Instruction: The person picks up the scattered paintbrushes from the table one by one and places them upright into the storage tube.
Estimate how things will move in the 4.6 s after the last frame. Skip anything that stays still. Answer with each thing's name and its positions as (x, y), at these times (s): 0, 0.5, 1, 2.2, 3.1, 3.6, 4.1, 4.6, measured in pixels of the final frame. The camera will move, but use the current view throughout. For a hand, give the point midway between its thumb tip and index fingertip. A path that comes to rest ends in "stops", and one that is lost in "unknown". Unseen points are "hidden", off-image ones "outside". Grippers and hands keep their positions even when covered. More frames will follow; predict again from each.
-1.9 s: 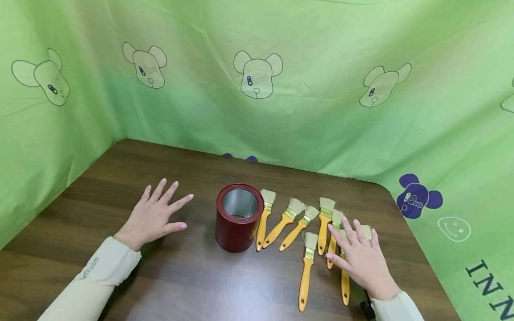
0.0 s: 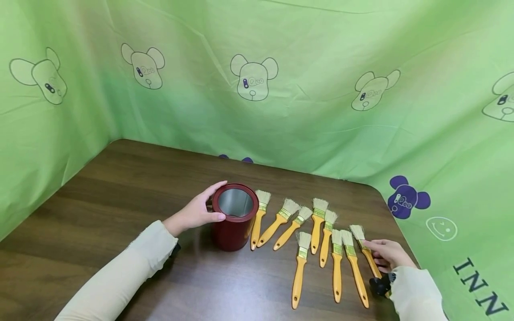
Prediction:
yellow-handled paintbrush: (368, 254) (368, 255) hidden (314, 189) (268, 176) (247, 195) (243, 200) (236, 212)

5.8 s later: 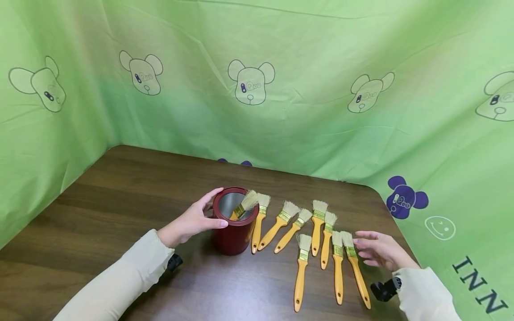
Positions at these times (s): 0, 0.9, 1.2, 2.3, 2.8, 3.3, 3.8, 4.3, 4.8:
yellow-handled paintbrush: (356, 267) (354, 264) (355, 264) (358, 237) (335, 205) (315, 180) (274, 166) (236, 171) (231, 188)
right hand: (365, 241) (362, 253) (362, 254) (369, 226) (352, 196) (334, 168) (292, 154) (251, 159) (243, 176)

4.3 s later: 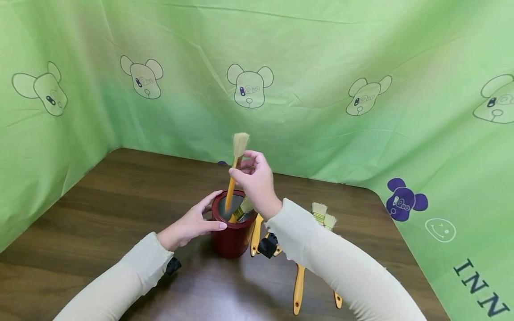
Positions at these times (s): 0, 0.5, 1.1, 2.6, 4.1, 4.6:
yellow-handled paintbrush: (234, 174) (230, 190) (235, 212) stops
yellow-handled paintbrush: hidden hidden hidden (337, 269) (344, 262) (345, 232)
right hand: (250, 161) (242, 178) (257, 171) (356, 245) (353, 249) (359, 218)

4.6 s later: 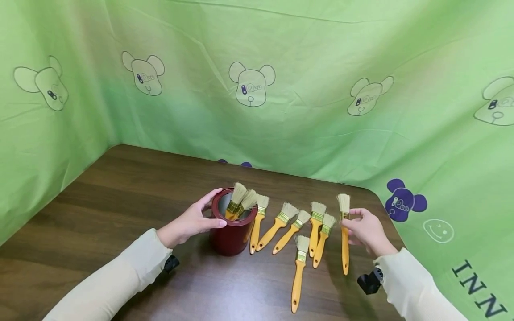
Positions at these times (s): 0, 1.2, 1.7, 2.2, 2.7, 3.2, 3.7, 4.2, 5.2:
yellow-handled paintbrush: (345, 232) (275, 185) (257, 193) (244, 212) (232, 214) stops
yellow-handled paintbrush: (322, 240) (322, 240) (322, 240) (322, 240) (322, 240) (322, 240) (322, 240) (330, 243) (346, 249)
right hand: (358, 218) (297, 175) (275, 185) (270, 199) (306, 202) (344, 220) (341, 234) unknown

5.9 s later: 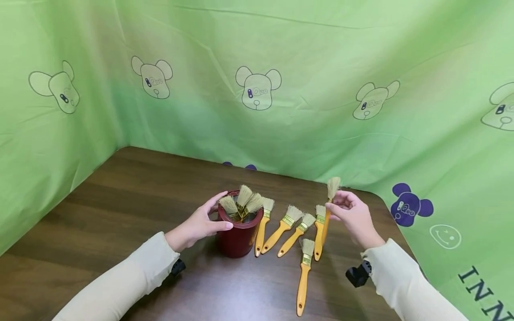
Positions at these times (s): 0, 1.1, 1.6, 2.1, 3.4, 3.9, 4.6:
yellow-handled paintbrush: (328, 211) (264, 169) (260, 178) (254, 196) (244, 215) stops
right hand: (341, 201) (278, 155) (275, 165) (269, 184) (297, 199) (330, 218) (338, 233)

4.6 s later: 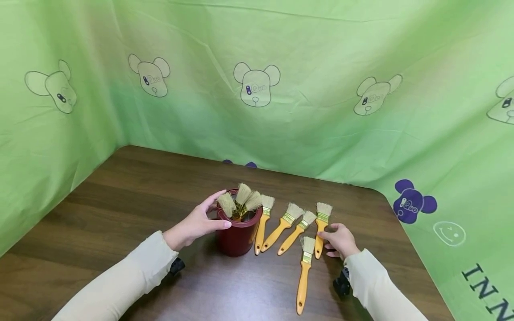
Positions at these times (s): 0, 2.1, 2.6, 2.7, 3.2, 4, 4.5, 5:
yellow-handled paintbrush: (321, 229) (339, 246) (337, 229) (337, 227) (331, 211) (310, 193) (298, 183) (279, 185)
right hand: (339, 231) (347, 240) (346, 221) (346, 216) (345, 199) (330, 182) (320, 173) (299, 178)

